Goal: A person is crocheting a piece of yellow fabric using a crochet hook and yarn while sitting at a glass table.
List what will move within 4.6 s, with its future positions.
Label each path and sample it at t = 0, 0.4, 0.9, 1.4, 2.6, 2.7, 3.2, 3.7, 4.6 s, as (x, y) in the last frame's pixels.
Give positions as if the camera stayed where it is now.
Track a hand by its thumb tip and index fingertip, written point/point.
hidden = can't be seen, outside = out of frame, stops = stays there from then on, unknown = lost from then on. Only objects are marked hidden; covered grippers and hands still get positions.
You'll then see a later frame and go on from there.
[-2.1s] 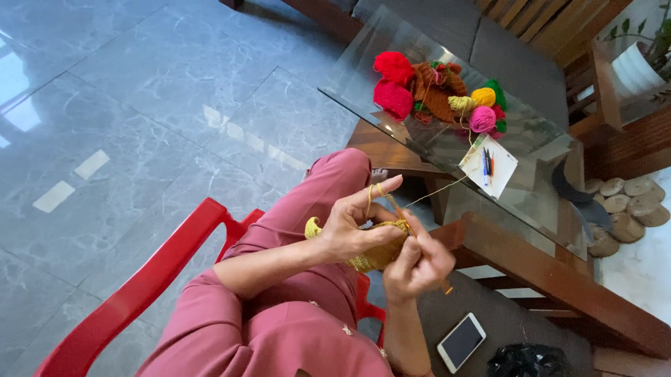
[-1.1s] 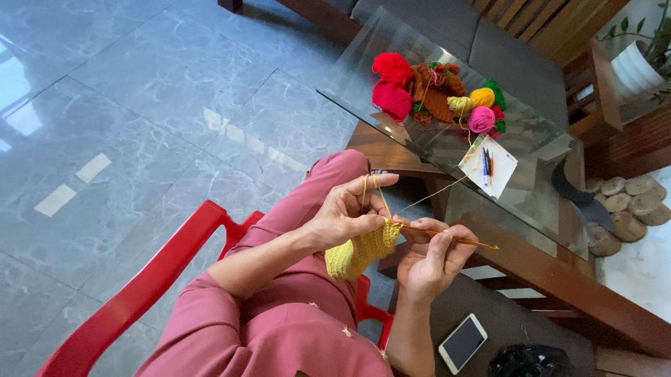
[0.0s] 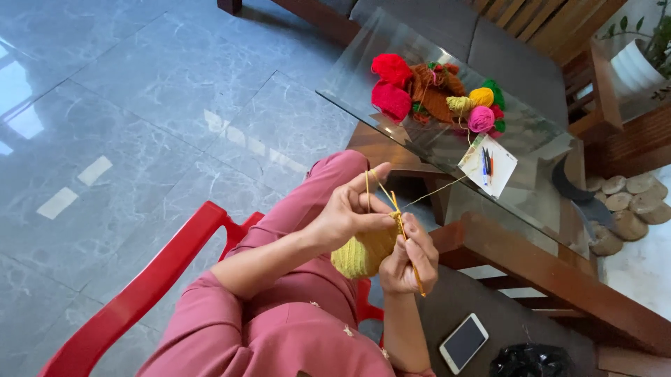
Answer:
yellow crocheted fabric: (365, 250) (358, 253) (365, 257) (358, 254) (360, 254) (355, 249) (352, 252) (352, 254) (363, 250)
orange-gold crochet hook: (408, 243) (439, 262) (413, 242) (428, 250) (422, 244) (434, 251) (432, 259) (443, 257) (429, 231)
left hand: (393, 225)/(389, 167) (386, 226)/(394, 175) (395, 231)/(394, 181) (388, 230)/(390, 171) (386, 229)/(388, 169) (383, 225)/(387, 168) (380, 227)/(398, 187) (377, 227)/(402, 195) (397, 229)/(400, 176)
right hand: (403, 238)/(412, 244) (438, 255)/(444, 261) (404, 236)/(415, 244) (422, 246)/(427, 246) (414, 240)/(413, 243) (425, 247)/(428, 248) (428, 257)/(428, 255) (440, 258)/(453, 258) (440, 234)/(444, 232)

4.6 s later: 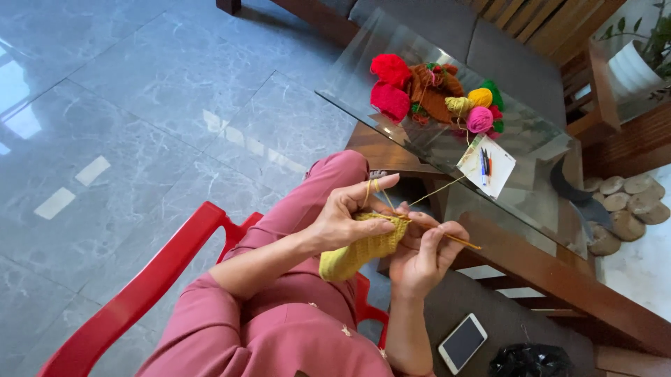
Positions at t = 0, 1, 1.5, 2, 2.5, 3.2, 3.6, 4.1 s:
yellow crocheted fabric: (363, 248) (352, 237) (352, 244) (353, 252) (350, 252) (366, 253) (358, 247) (350, 251)
orange-gold crochet hook: (429, 229) (421, 248) (417, 249) (418, 258) (445, 248) (422, 239) (417, 238) (444, 248)
left hand: (397, 227)/(401, 175) (379, 215)/(394, 191) (386, 210)/(398, 196) (385, 230)/(395, 178) (386, 228)/(397, 193) (398, 229)/(392, 167) (389, 226)/(378, 153) (384, 229)/(396, 170)
right hand: (440, 232)/(444, 230) (418, 240)/(422, 243) (412, 234)/(404, 238) (415, 251)/(422, 255) (444, 243)/(449, 249) (418, 231)/(419, 243) (407, 231)/(412, 236) (446, 247)/(448, 248)

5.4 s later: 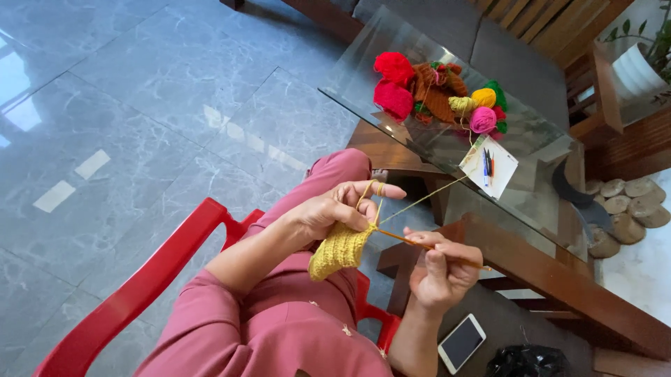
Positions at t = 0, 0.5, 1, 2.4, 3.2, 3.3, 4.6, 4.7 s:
yellow crocheted fabric: (340, 250) (367, 256) (347, 257) (403, 243) (381, 260) (377, 259) (349, 258) (345, 257)
orange-gold crochet hook: (431, 248) (409, 239) (438, 246) (456, 242) (463, 247) (457, 249) (446, 258) (447, 256)
left hand: (366, 227)/(399, 195) (399, 228)/(395, 172) (377, 235)/(404, 181) (412, 244)/(418, 185) (418, 253)/(427, 172) (417, 245)/(419, 173) (385, 228)/(406, 180) (383, 229)/(409, 188)
right hand: (434, 251)/(441, 248) (401, 238)/(410, 242) (438, 248)/(445, 249) (460, 244)/(466, 250) (464, 243)/(469, 247) (455, 241)/(454, 253) (444, 257)/(459, 260) (447, 257)/(460, 258)

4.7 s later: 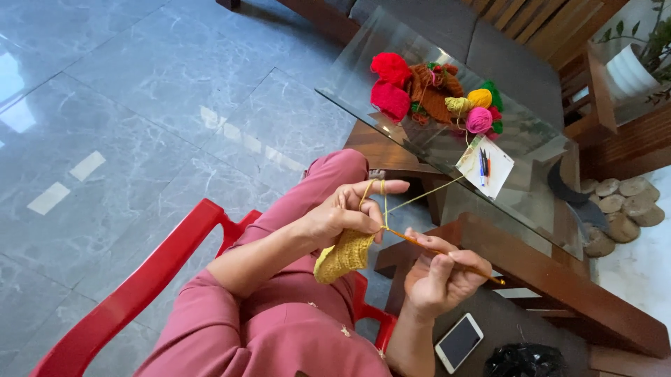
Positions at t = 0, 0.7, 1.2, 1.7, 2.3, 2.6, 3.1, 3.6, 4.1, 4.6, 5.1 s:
yellow crocheted fabric: (343, 256) (367, 247) (369, 231) (362, 190) (392, 190) (361, 221) (381, 225) (360, 218) (368, 216) (379, 236) (371, 228)
orange-gold crochet hook: (443, 254) (426, 223) (426, 212) (420, 204) (472, 217) (439, 195) (436, 210) (421, 210) (438, 201) (444, 218) (435, 221)
left hand: (380, 228)/(406, 187) (408, 227)/(404, 162) (392, 203)/(413, 148) (403, 188)/(431, 136) (397, 162)/(456, 146) (396, 173)/(427, 169) (379, 193)/(419, 167) (356, 174)/(393, 163) (372, 173)/(411, 150) (413, 204)/(402, 126) (412, 220)/(412, 145)
right hand: (443, 255)/(457, 256) (428, 224)/(433, 229) (423, 208)/(429, 209) (418, 197)/(418, 197) (472, 218)/(470, 217) (447, 199)/(443, 198) (438, 212)/(435, 209) (424, 212)/(422, 209) (433, 198)/(435, 197) (439, 212)/(440, 214) (431, 214)/(428, 218)

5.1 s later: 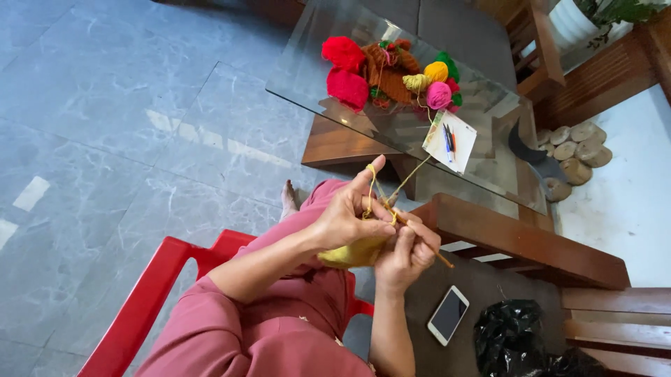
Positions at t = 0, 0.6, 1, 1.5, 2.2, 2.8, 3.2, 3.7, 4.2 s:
yellow crocheted fabric: (354, 250) (342, 266) (348, 250) (347, 239) (349, 253) (340, 254) (337, 256) (341, 254) (343, 260)
orange-gold crochet hook: (416, 232) (404, 259) (401, 241) (409, 223) (397, 244) (411, 233) (420, 231) (397, 246) (420, 267)
left hand: (394, 237)/(382, 157) (381, 225)/(364, 153) (382, 234)/(365, 156) (359, 190)/(361, 171) (382, 231)/(354, 151) (370, 241)/(386, 180) (364, 240)/(386, 183) (368, 228)/(379, 175) (369, 237)/(384, 183)
right hand: (411, 226)/(409, 229) (396, 248)/(398, 244) (392, 230)/(395, 226) (409, 223)/(408, 221) (390, 232)/(385, 231) (410, 233)/(411, 232) (413, 229)/(412, 227) (389, 232)/(389, 231) (411, 250)/(413, 253)

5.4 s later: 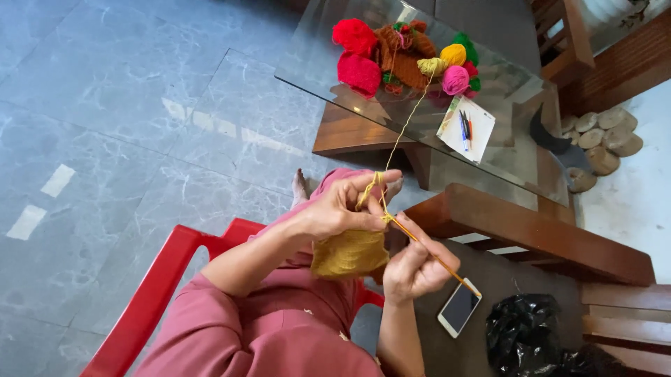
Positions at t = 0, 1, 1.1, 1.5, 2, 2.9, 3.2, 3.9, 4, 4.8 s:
yellow crocheted fabric: (350, 253) (350, 255) (352, 255) (356, 251) (354, 250) (363, 241) (361, 241) (354, 261) (351, 258) (342, 256)
orange-gold crochet hook: (433, 256) (447, 239) (446, 240) (442, 235) (439, 224) (433, 220) (430, 223) (440, 233) (437, 230) (423, 246)
left hand: (385, 226)/(398, 172) (383, 231)/(404, 187) (385, 231)/(405, 188) (387, 225)/(394, 201) (390, 233)/(395, 160) (384, 205)/(378, 169) (382, 208)/(396, 194) (397, 229)/(412, 188) (393, 226)/(409, 190) (384, 218)/(393, 211)
right hand: (424, 238)/(424, 239) (441, 236)/(441, 235) (440, 236)/(439, 235) (441, 233)/(437, 232) (440, 223)/(438, 221) (428, 221)/(429, 218) (429, 224)/(430, 222) (430, 228)/(433, 229) (430, 228)/(433, 229) (409, 230)/(411, 233)

